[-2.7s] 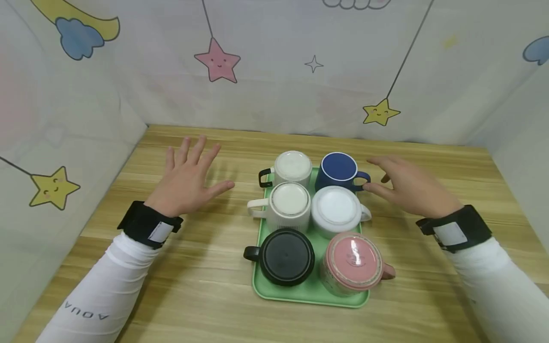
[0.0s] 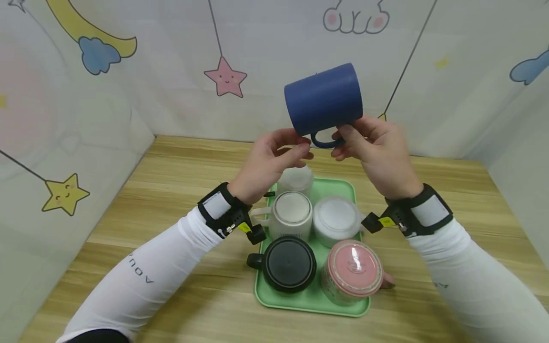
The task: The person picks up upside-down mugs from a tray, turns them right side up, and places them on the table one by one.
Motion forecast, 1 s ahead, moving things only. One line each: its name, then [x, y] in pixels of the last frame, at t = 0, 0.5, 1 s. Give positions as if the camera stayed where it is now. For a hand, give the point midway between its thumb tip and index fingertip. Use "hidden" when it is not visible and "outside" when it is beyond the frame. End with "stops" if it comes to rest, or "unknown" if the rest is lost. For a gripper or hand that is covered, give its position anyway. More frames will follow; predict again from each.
left hand: [302, 142] [306, 135] [300, 131]
right hand: [330, 129] [324, 131] [319, 131]

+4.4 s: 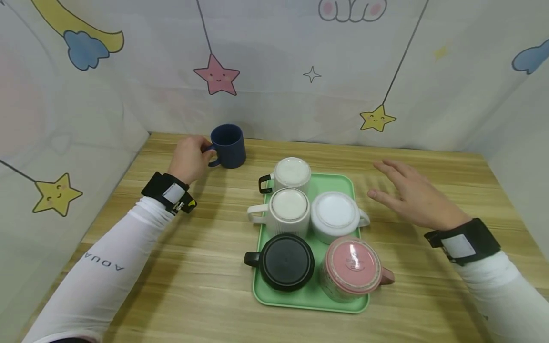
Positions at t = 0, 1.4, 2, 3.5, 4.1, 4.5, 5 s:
smooth white mug: [335, 215] [335, 215] [335, 215] [340, 208] [344, 168] [333, 138] [330, 109]
left hand: [210, 151] [213, 142] [228, 159] [231, 185] [243, 166] [270, 157] [305, 150]

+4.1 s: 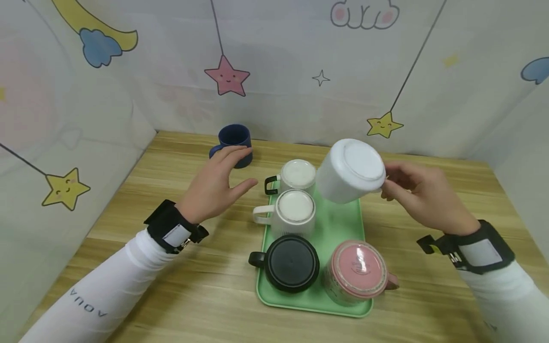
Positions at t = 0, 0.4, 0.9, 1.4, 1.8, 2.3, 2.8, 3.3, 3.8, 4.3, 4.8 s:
smooth white mug: [351, 171] [341, 141] [339, 112] [345, 106] [345, 108] [315, 107] [284, 114] [274, 133] [272, 144] [271, 149] [270, 149]
left hand: [251, 166] [278, 158] [313, 152] [319, 144] [312, 140] [287, 135] [261, 137] [254, 149] [253, 157] stops
right hand: [370, 180] [358, 157] [338, 142] [332, 137] [327, 142] [347, 147] [367, 152] [374, 163] [377, 170] [374, 181] [375, 189]

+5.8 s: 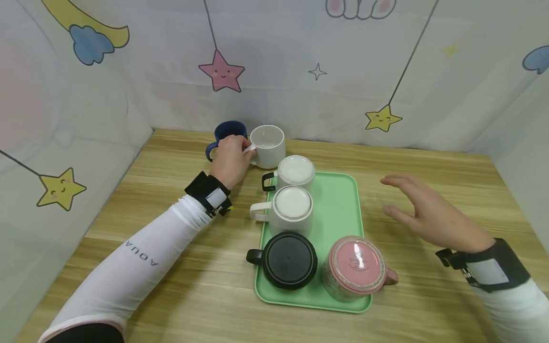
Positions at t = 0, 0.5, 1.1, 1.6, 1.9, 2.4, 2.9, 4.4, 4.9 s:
pink ghost-pattern mug: [355, 269] [355, 269] [355, 269] [355, 269] [355, 269] [355, 269] [354, 267] [363, 143] [347, 90]
left hand: [249, 150] [249, 146] [247, 147] [240, 161] [237, 174] [235, 191] [237, 196] [262, 163] [300, 142]
right hand: [376, 195] [377, 196] [383, 210] [384, 242] [382, 263] [375, 276] [371, 274] [380, 163] [349, 125]

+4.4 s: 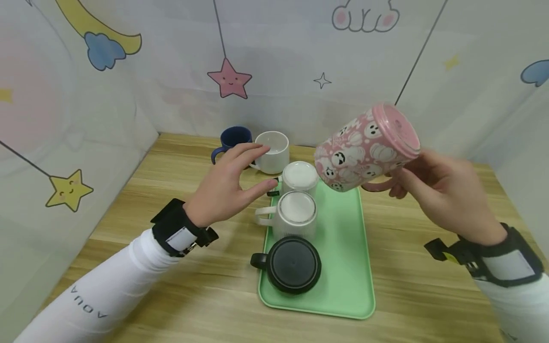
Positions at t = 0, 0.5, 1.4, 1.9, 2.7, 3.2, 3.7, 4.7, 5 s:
pink ghost-pattern mug: [367, 149] [352, 98] [341, 96] [324, 106] [308, 133] [306, 141] [309, 144] stops
left hand: [268, 167] [305, 147] [306, 129] [294, 130] [285, 140] [287, 146] [289, 149] stops
right hand: [384, 169] [355, 131] [330, 131] [343, 145] [379, 160] [385, 182] [388, 195] [385, 206] [385, 209]

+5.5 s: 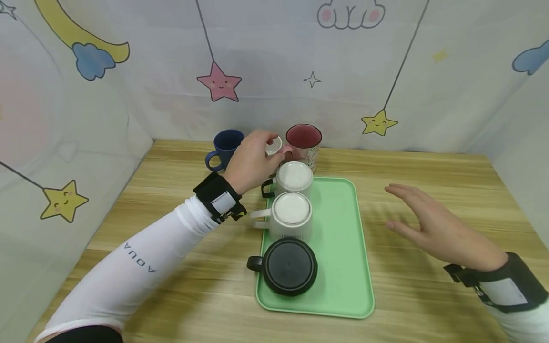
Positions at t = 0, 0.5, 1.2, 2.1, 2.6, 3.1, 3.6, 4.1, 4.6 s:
white ribbed mug with black handle: [294, 178] [294, 178] [294, 178] [294, 178] [294, 178] [296, 177] [298, 172] [307, 156] [323, 137]
left hand: [278, 147] [265, 150] [257, 169] [271, 184] [271, 183] [271, 183] [272, 175] [278, 161] [288, 148]
right hand: [379, 204] [379, 203] [376, 203] [373, 206] [369, 210] [370, 210] [368, 209] [359, 195] [344, 173]

